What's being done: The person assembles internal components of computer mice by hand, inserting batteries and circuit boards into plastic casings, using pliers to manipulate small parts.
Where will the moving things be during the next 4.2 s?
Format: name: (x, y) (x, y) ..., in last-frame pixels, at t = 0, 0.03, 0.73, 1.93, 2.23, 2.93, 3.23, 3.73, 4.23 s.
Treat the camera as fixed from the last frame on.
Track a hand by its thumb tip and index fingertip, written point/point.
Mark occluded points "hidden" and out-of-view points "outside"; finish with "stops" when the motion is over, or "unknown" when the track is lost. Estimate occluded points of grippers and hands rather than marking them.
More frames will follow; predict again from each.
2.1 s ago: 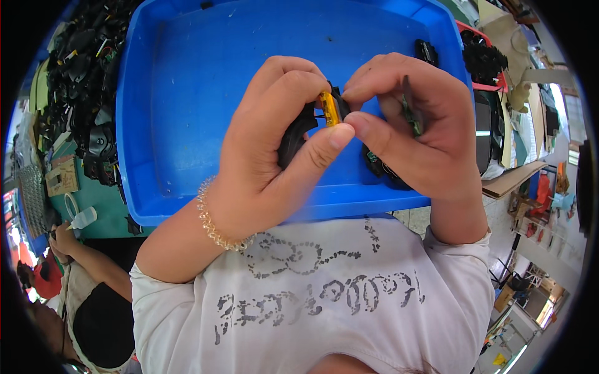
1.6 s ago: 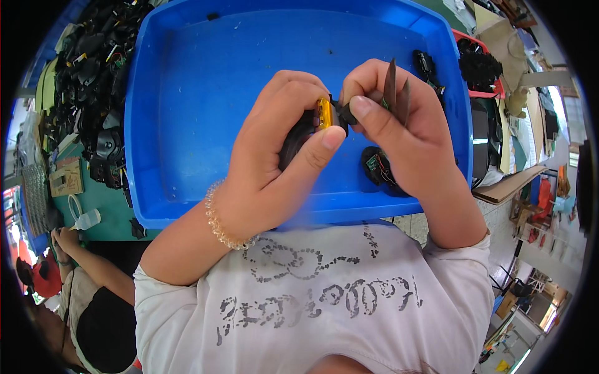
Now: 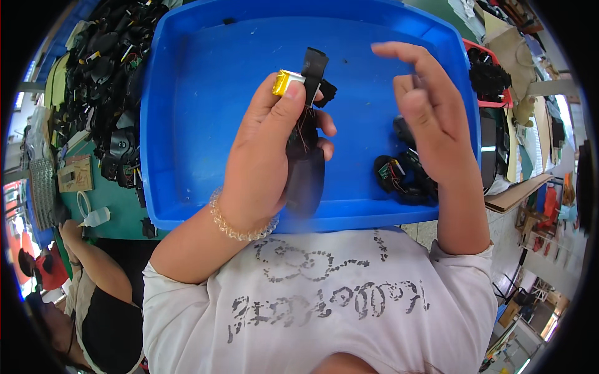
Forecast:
open black computer mouse with wired battery: (305, 151) (303, 152) (308, 158) (307, 154) (305, 155) (319, 167) (321, 169) (314, 167) (311, 164)
green-handled thread snips: (421, 98) (410, 93) (381, 92) (381, 88) (371, 68) (369, 108) (385, 106) (374, 123) (366, 116)
wad of black tape scraps: (327, 92) (323, 91) (336, 92) (341, 76) (337, 77) hidden hidden hidden hidden
left hand: (298, 83)/(323, 96) (293, 82)/(319, 95) (293, 88)/(329, 101) (274, 82)/(320, 87) (272, 82)/(319, 85) (319, 98)/(345, 103) (309, 86)/(354, 109) (288, 77)/(350, 104) (299, 79)/(365, 104)
right hand: (407, 89)/(383, 54) (397, 90)/(381, 58) (375, 105)/(378, 90) (380, 92)/(357, 54) (387, 98)/(348, 68) (333, 130)/(346, 92) (359, 107)/(360, 94) (359, 116)/(348, 105) (347, 128)/(348, 111)

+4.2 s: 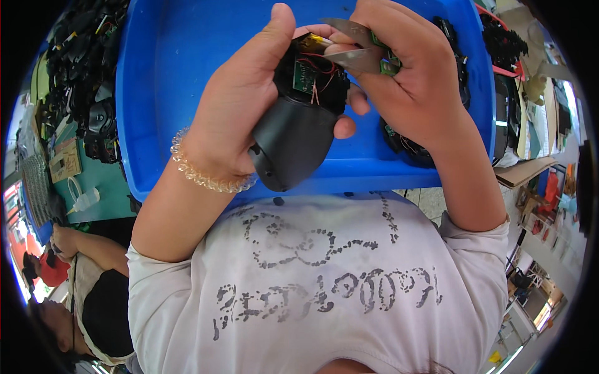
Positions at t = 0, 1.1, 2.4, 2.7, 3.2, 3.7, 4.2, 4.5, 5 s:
green-handled thread snips: (373, 52) hidden (446, 14) (467, 8) (430, 5) (437, 4) (447, 9) (470, 41) (489, 52)
wad of black tape scraps: hidden outside (299, 17) (363, 72) (347, 72) (328, 72) (307, 74) (314, 53) hidden
open black computer mouse with wired battery: hidden hidden (426, 28) outside outside (364, 22) (346, 0) outside (324, 12)
open black computer mouse with wired battery: hidden hidden (429, 54) (388, 48) (351, 52) (375, 84) (362, 102) stops
left hand: (285, 9)/(370, 38) (135, 30)/outside (247, 9)/(294, 6) (294, 13)/(356, 46) (362, 29)/(354, 22) (373, 72)/(366, 51) outside/(333, 30) outside/(322, 4) (289, 18)/outside

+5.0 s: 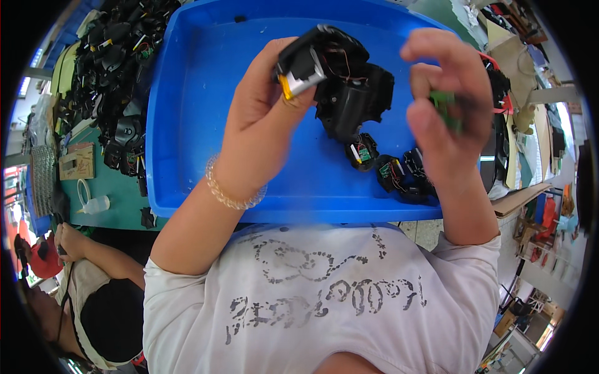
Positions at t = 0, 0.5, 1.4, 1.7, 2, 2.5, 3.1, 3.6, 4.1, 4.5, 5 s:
green-handled thread snips: (447, 108) (394, 96) (380, 120) (380, 94) (373, 95) (384, 108) (366, 114) (398, 97) (420, 79) (380, 108) (366, 131)
open black computer mouse with wired battery: (337, 79) (338, 93) (321, 84) (309, 68) (312, 79) (293, 78) (316, 87) (342, 92) (359, 74) (322, 114) (322, 119)
left hand: (312, 83)/(318, 46) (321, 92)/(320, 52) (295, 66)/(310, 46) (277, 57)/(297, 41) (310, 82)/(302, 39) (264, 52)/(308, 32) (310, 91)/(303, 45) (339, 98)/(336, 62) (346, 105)/(328, 46) (343, 109)/(356, 57) (335, 105)/(343, 65)
right hand: (388, 124)/(389, 78) (348, 121)/(348, 87) (345, 142)/(349, 142) (333, 105)/(336, 96) (329, 109)/(357, 112) (365, 126)/(309, 89) (329, 131)/(320, 103) (358, 85)/(361, 63) (378, 66)/(381, 56) (335, 111)/(354, 109) (349, 110)/(345, 80)

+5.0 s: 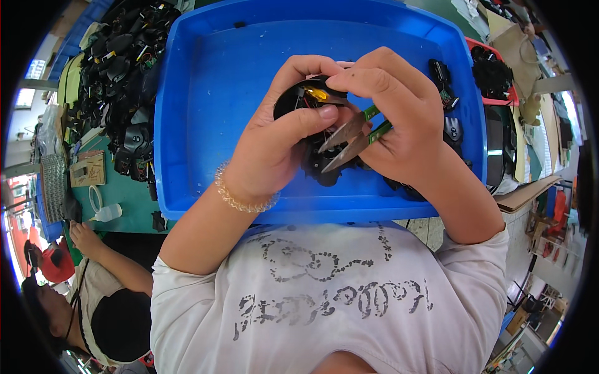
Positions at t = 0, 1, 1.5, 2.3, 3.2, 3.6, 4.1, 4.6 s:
green-handled thread snips: (363, 131) (388, 122) (413, 90) (412, 88) (400, 61) (372, 64) (366, 75) (368, 79)
open black computer mouse with wired battery: (318, 122) (307, 130) (310, 130) (318, 142) (301, 133) (302, 137) (306, 139) (312, 147)
left hand: (328, 107)/(336, 67) (319, 76)/(334, 74) (332, 103)/(337, 81) (344, 120)/(351, 89) (313, 78)/(328, 77) (313, 80)/(324, 79) (312, 76)/(325, 82) (329, 92)/(339, 89)
right hand: (345, 110)/(338, 81) (350, 105)/(357, 83) (365, 85)/(369, 96) (363, 81)/(358, 82) (379, 62)/(364, 57) (361, 79)/(379, 78) (359, 85)/(378, 85) (359, 89)/(380, 84)

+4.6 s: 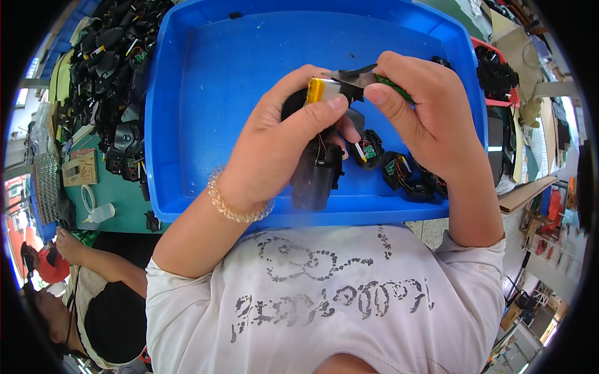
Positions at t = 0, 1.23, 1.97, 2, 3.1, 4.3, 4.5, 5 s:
green-handled thread snips: (376, 79) (365, 44) (393, 47) (393, 46) (383, 86) (357, 93) (353, 90) (352, 97)
wad of black tape scraps: hidden (330, 53) (329, 42) (331, 42) (346, 66) (345, 65) (349, 62) (348, 45)
open black computer mouse with wired battery: (314, 150) (293, 129) (295, 133) (295, 132) (307, 137) (315, 143) (316, 138) (312, 131)
left hand: (335, 91)/(344, 88) (275, 63)/(314, 63) (280, 62)/(314, 65) (284, 61)/(315, 64) (270, 52)/(336, 70) (276, 58)/(346, 67) (272, 62)/(341, 66) (284, 57)/(335, 56)
right hand: (367, 89)/(387, 84) (387, 73)/(346, 48) (389, 76)/(385, 39) (388, 76)/(382, 37) (357, 86)/(358, 92) (342, 102)/(336, 86) (345, 94)/(342, 88) (346, 103)/(335, 74)

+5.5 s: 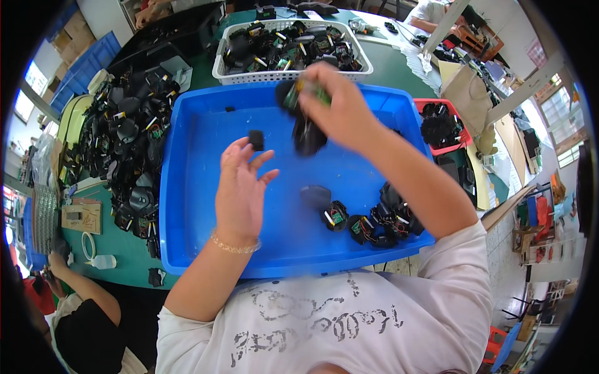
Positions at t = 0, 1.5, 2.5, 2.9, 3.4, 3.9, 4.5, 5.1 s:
green-handled thread snips: (314, 91) (318, 170) (335, 150) (343, 146) (345, 178) (333, 195) (331, 206) (350, 179)
wad of black tape scraps: (256, 140) (246, 142) (285, 131) (289, 135) (294, 140) (318, 146) (306, 160) (303, 158)
open black computer mouse with wired battery: (326, 208) (308, 196) (273, 166) (271, 197) (287, 192) (277, 207) (276, 200) (272, 206)
left hand: (238, 148)/(259, 138) (228, 144)/(243, 137) (280, 164)/(275, 129) (295, 168)/(282, 152) (306, 184)/(292, 140) (290, 183)/(302, 148) (307, 185)/(299, 168) (284, 168)/(301, 160)
right hand: (307, 97)/(308, 82) (310, 191)/(306, 175) (318, 126)/(318, 137) (308, 160)/(311, 145) (317, 176)/(312, 158) (314, 180)/(306, 161) (312, 188)/(318, 174) (312, 184)/(310, 163)

